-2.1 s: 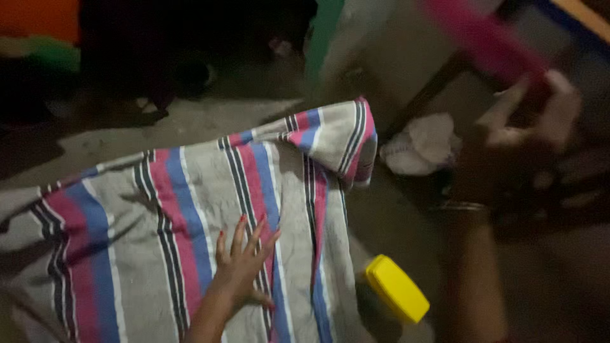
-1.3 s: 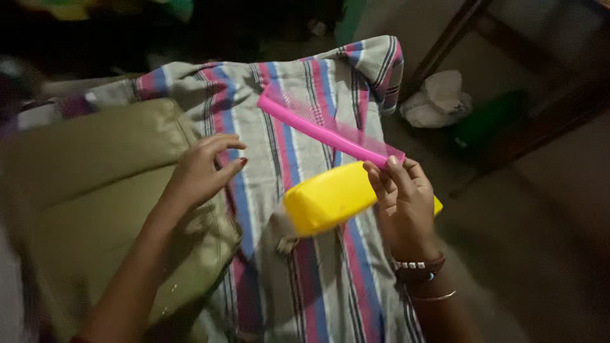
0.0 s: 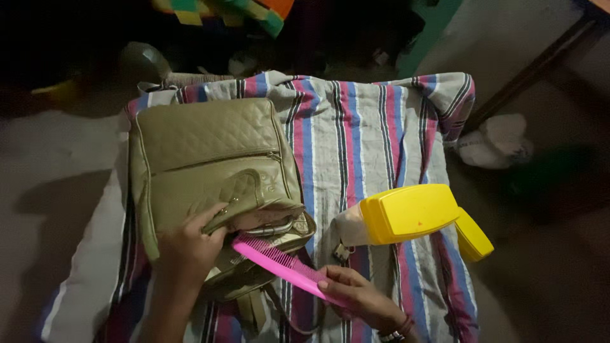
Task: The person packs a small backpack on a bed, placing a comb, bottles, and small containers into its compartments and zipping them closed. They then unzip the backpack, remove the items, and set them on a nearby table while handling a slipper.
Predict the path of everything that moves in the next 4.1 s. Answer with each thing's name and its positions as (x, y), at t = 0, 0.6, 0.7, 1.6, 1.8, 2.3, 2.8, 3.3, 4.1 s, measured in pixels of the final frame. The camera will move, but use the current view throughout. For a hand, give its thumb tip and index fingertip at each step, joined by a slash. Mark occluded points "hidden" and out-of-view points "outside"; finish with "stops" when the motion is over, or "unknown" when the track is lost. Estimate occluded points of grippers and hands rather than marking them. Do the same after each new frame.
olive green backpack: (217, 191) (211, 185) (211, 186) (204, 191) stops
large yellow lid: (410, 212) (410, 212) (410, 212) (410, 212) (410, 212) (394, 205) (405, 216) (479, 268) (462, 300)
clear plastic container: (355, 227) (355, 227) (355, 227) (355, 227) (355, 227) (339, 220) (349, 227) (381, 223) (387, 232)
left hand: (224, 232)/(221, 203) (227, 255)/(235, 218) (227, 258)/(234, 224) (252, 246)/(232, 206) (261, 208)/(241, 179) (333, 244)/(321, 200) (369, 229)/(359, 201) (364, 246)/(353, 204) (367, 252)/(356, 209)
right hand: (322, 282)/(319, 289) (285, 215)/(283, 209) (283, 215)/(283, 210) (330, 212)/(334, 205) (366, 188)/(372, 183) (363, 241)/(383, 178) (379, 243)/(388, 192) (437, 269)/(474, 231) (376, 243)/(374, 233)

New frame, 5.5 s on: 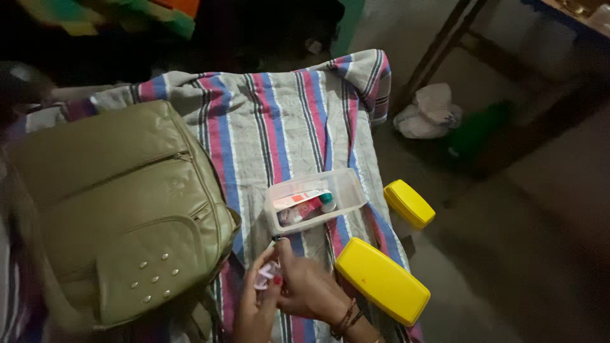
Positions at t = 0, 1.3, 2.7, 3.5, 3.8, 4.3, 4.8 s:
pink and white cream tube: (297, 199) (297, 199) (290, 202) (297, 153) (292, 153) (292, 155) (297, 160)
teal tube cap: (326, 197) (326, 197) hidden (339, 183) (326, 179) (332, 186) (336, 196)
lilac hair claw clip: (266, 276) (251, 276) hidden (263, 312) stops
left hand: (269, 277)/(264, 252) (264, 274)/(262, 259) (310, 224)/(308, 219) (297, 166)/(290, 156) (295, 166)/(278, 156) (308, 171)/(293, 146) (310, 176)/(294, 152)
right hand: (269, 287)/(274, 250) (263, 295)/(264, 275) (331, 209)/(332, 205) (336, 192)/(340, 174) (321, 191)/(330, 170) (341, 180)/(329, 185) (347, 179)/(334, 198)

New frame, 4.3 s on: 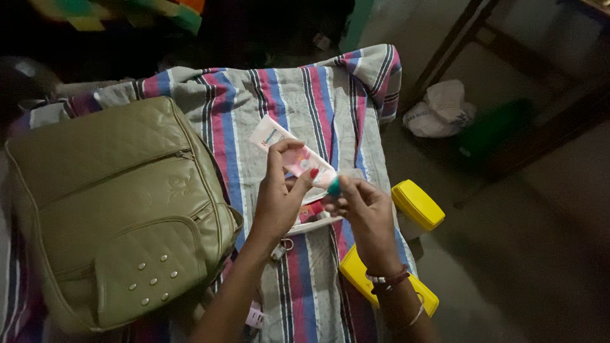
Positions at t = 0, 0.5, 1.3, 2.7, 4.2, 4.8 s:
clear plastic container: (319, 207) (319, 207) (319, 207) (325, 226) (329, 228) (325, 224)
pink and white cream tube: (294, 154) (298, 160) (297, 165) (304, 185) stops
teal tube cap: (335, 188) (339, 197) (343, 196) (345, 204) (355, 170) (355, 170)
left hand: (311, 171)/(295, 145) (313, 177)/(296, 152) (317, 183)/(304, 155) (286, 236)/(279, 202) (281, 244)/(277, 207) (281, 243)/(278, 207)
right hand: (345, 182)/(332, 187) (350, 181)/(337, 200) (337, 200)/(337, 211) (344, 213)/(349, 205) (306, 237)/(299, 230) (281, 232)/(278, 219)

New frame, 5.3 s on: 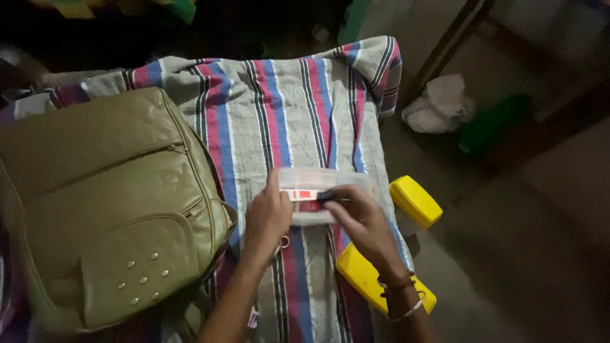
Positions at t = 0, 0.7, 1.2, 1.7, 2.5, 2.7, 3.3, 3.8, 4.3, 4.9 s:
olive green backpack: (111, 210) (111, 210) (111, 210) (111, 210) (118, 208) (109, 210) (87, 201) (85, 205) (84, 199) (85, 209)
clear plastic container: (322, 196) (331, 169) stops
lilac hair claw clip: (254, 317) (254, 317) (254, 317) (254, 317) (264, 283) (263, 260) hidden hidden hidden hidden
small black object: (325, 196) (305, 216) (268, 219) (253, 229) (274, 262) (279, 270) hidden hidden hidden hidden
left hand: (281, 189)/(275, 168) (227, 248)/(231, 234) (154, 259)/(156, 247) (158, 257)/(159, 248) (144, 285)/(142, 242) (124, 261)/(113, 233) (112, 277)/(102, 238) (111, 284)/(103, 249) (117, 281)/(109, 249) (115, 283)/(103, 247)
right hand: (327, 209)/(325, 198) (310, 226)/(306, 215) (275, 229)/(275, 227) (259, 236)/(258, 232) (261, 283)/(264, 278) (269, 251)/(264, 249) (156, 277)/(153, 257) (168, 282)/(166, 266) (155, 282)/(146, 256) (182, 275)/(189, 244)

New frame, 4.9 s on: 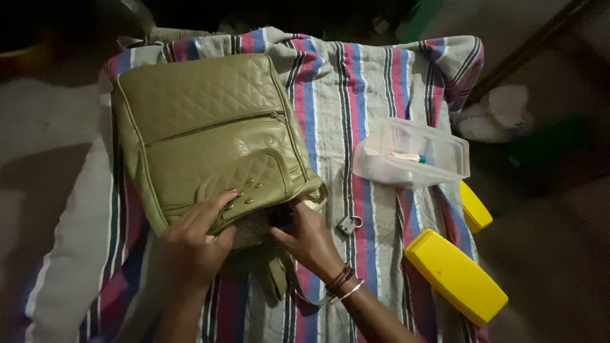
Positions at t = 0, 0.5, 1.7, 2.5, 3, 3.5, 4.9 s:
left hand: (232, 223)/(231, 189) (234, 224)/(234, 189) (169, 256)/(147, 232) (198, 263)/(202, 275) (215, 259)/(204, 271) (219, 279)/(207, 267) (196, 245)/(181, 251)
right hand: (274, 230)/(279, 204) (318, 207)/(319, 199) (303, 241)/(304, 216) (281, 255)/(285, 244) (216, 264)/(223, 266) (218, 267)/(219, 268) (220, 271)/(217, 261)

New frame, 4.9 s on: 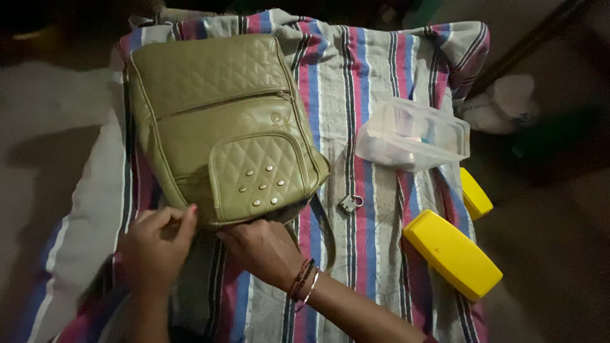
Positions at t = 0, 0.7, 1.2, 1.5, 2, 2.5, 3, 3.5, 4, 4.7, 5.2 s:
olive green backpack: (224, 133) (224, 130) (225, 133) (225, 133) (226, 135) (220, 125) (225, 126) (227, 126) (219, 110) (220, 135) (219, 138)
left hand: (200, 214)/(187, 220) (196, 237)/(192, 216) (196, 236)/(194, 218) (199, 239)/(193, 220) (278, 211)/(275, 188) (266, 191)/(260, 180) (275, 200)/(268, 189) (257, 211)/(258, 201) (224, 151)/(226, 136) (257, 219)/(255, 209) (263, 224)/(252, 207)
right hand: (224, 236)/(221, 228) (242, 238)/(240, 228) (295, 215)/(301, 217) (307, 212)/(319, 221) (291, 205)/(287, 200) (289, 202)/(292, 195) (300, 201)/(298, 196) (293, 199)/(293, 182) (275, 149)/(279, 117) (285, 213)/(294, 205) (308, 207)/(311, 206)

